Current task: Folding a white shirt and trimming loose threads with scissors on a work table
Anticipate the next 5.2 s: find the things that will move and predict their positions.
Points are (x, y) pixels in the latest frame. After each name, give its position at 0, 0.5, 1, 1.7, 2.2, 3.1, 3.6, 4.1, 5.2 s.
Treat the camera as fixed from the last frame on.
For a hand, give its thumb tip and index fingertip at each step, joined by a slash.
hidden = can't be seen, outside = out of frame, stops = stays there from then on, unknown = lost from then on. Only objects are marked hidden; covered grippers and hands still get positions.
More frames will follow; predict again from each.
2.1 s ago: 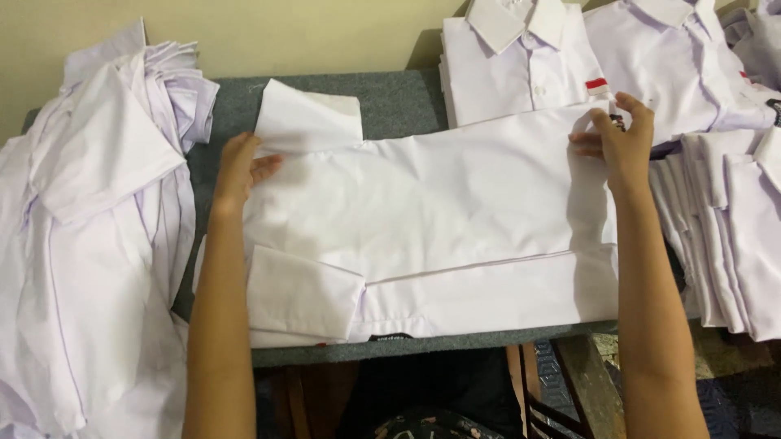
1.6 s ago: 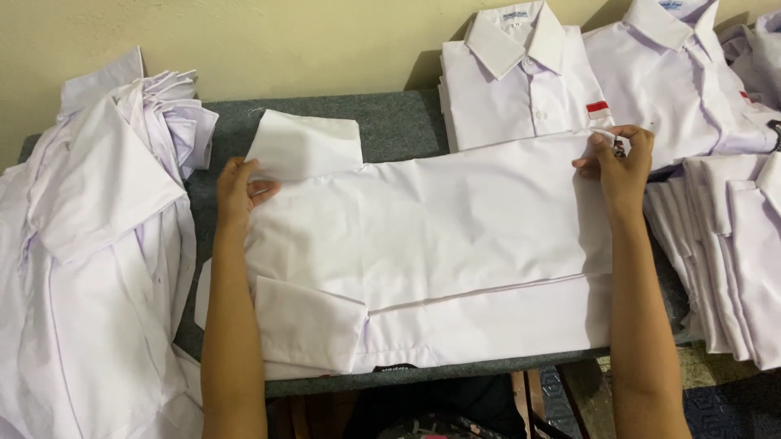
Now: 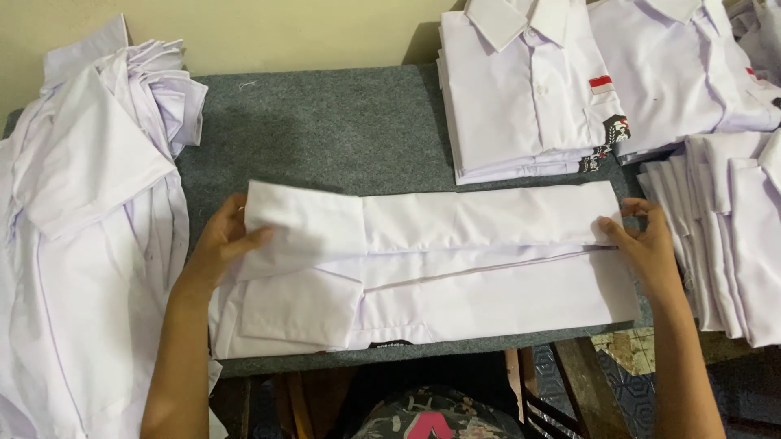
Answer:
white short-sleeved shirt: (422, 268) (418, 269) (429, 267) (430, 253) (427, 252) (421, 251) (421, 251) (421, 251) (427, 254)
left hand: (269, 234)/(262, 208) (278, 256)/(294, 252) (285, 193)/(271, 210) (300, 193)/(283, 197) (333, 195)/(339, 169) (432, 222)/(419, 181) (430, 222)/(419, 182) (429, 221)/(418, 182) (236, 221)/(254, 197)
right hand: (605, 220)/(623, 201) (620, 208)/(621, 201) (600, 181)/(605, 198) (600, 171)/(620, 171) (572, 178)/(578, 165) (468, 218)/(464, 189) (538, 204)/(543, 181) (600, 198)/(621, 181) (553, 214)/(555, 188)

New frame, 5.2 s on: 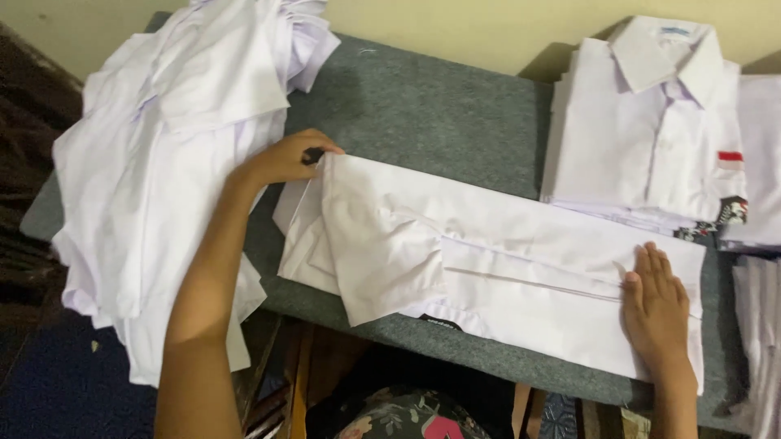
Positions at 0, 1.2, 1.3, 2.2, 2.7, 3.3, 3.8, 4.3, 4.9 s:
left hand: (320, 171)/(343, 155) (344, 157)/(339, 149) (342, 155)/(340, 151) (316, 128)/(310, 136) (460, 228)/(468, 196) (459, 231)/(466, 194) (376, 175)/(379, 147) (372, 180)/(372, 148) (368, 177)/(377, 149)
right hand: (634, 273)/(640, 248) (683, 257)/(706, 240) (673, 255)/(702, 241) (700, 254)/(718, 248) (497, 243)/(496, 209) (653, 262)/(661, 242) (651, 268)/(676, 244) (455, 282)/(444, 265) (344, 321)/(332, 274)

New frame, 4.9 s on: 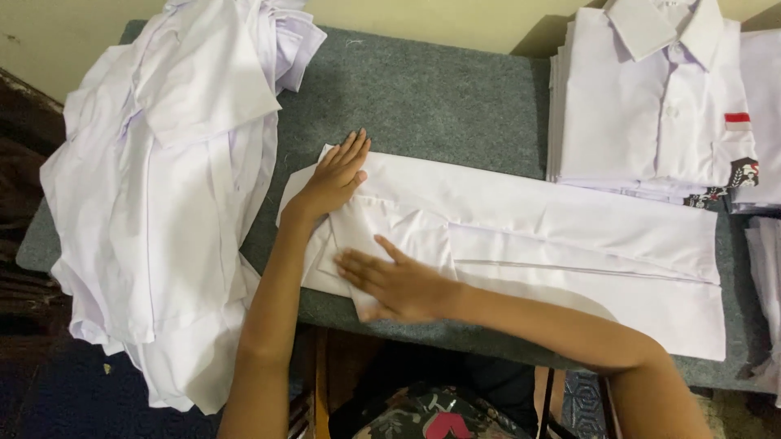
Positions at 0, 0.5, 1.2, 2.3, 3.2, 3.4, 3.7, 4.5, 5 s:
right hand: (360, 324)/(341, 276) (362, 206)/(357, 199) (352, 208)/(359, 207) (422, 366)/(412, 363) (461, 221)/(462, 217) (482, 194)/(479, 190) (521, 137)/(520, 144) (442, 174)/(444, 167) (470, 159)/(459, 136)

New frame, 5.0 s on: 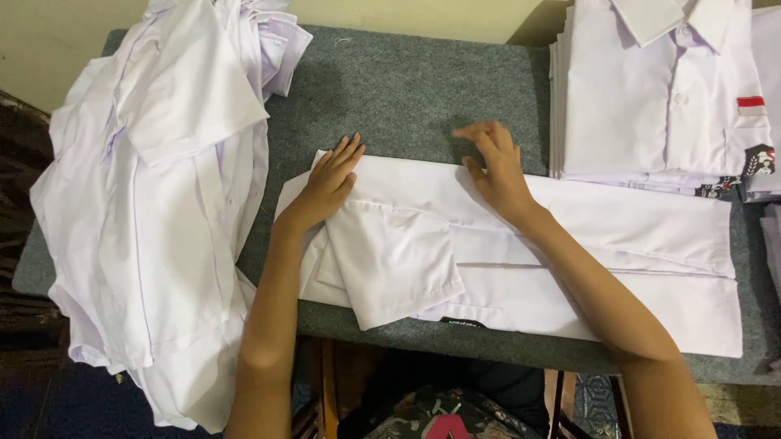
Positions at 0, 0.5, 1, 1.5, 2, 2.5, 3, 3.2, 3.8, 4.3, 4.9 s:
left hand: (354, 174)/(367, 145) (354, 171)/(365, 145) (354, 169)/(366, 144) (373, 193)/(373, 191) (352, 189)/(338, 197) (345, 197)/(337, 206) (338, 180)/(332, 197) (348, 173)/(338, 178) (364, 180)/(352, 171) (342, 115)/(359, 88) (356, 160)/(353, 151)
right hand: (469, 160)/(456, 137) (368, 339)/(356, 285) (387, 277)/(374, 271) (444, 166)/(432, 191) (435, 185)/(439, 168) (431, 188)/(438, 172) (419, 197)/(414, 180) (384, 247)/(371, 221) (388, 253)/(370, 226) (388, 250)/(370, 226) (392, 240)/(375, 218)

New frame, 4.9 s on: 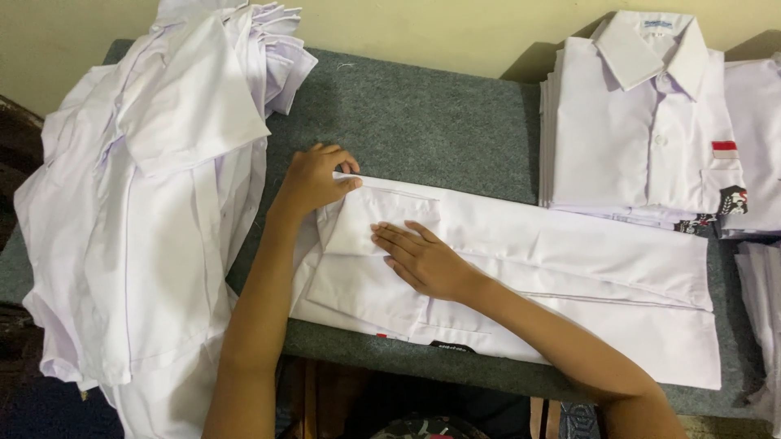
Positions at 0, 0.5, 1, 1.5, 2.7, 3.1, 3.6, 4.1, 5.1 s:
left hand: (355, 181)/(353, 172) (322, 133)/(352, 128) (362, 172)/(341, 140) (401, 197)/(409, 175) (425, 218)/(431, 180) (424, 216)/(430, 178) (414, 237)/(396, 191) (441, 256)/(433, 209) (643, 319)/(652, 275)
right hand: (388, 262)/(372, 239) (386, 263)/(372, 239) (386, 264)/(377, 230) (387, 265)/(379, 232) (576, 262)/(572, 228) (661, 259)/(666, 228) (668, 263)/(670, 235) (714, 289)/(716, 265) (711, 297)/(711, 300)

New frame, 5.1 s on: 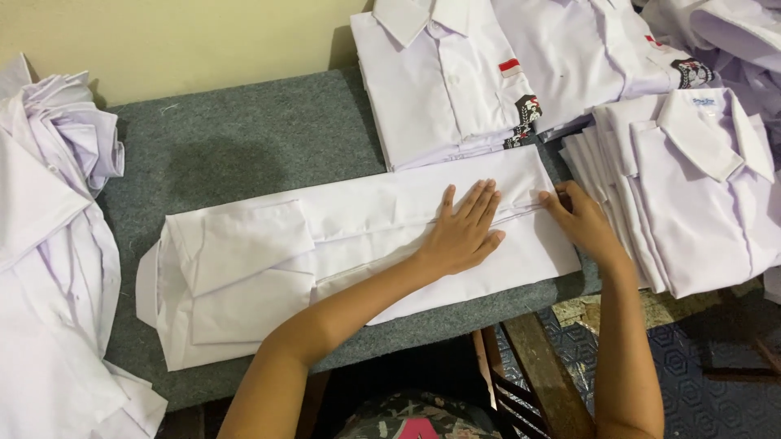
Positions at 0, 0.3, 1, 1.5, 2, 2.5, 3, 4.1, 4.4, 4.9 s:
white short-sleeved shirt: (364, 252) (361, 251) (333, 255) (323, 259) (321, 257) (319, 264) (315, 262) (315, 265) (320, 265) (324, 266)
left hand: (502, 236)/(498, 195) (499, 233)/(497, 194) (451, 175)/(476, 166) (439, 164)/(476, 167) (412, 177)/(433, 177) (416, 205)/(405, 217) (390, 225)/(370, 197) (419, 176)/(404, 162) (446, 178)/(451, 163) (462, 170)/(476, 164)
right hand: (537, 196)/(547, 197) (536, 195)/(548, 187) (472, 233)/(491, 171) (497, 210)/(482, 177) (476, 221)/(460, 200) (417, 308)/(413, 264) (420, 308)/(402, 276) (469, 284)/(448, 257) (489, 280)/(467, 251) (468, 288)/(448, 253)

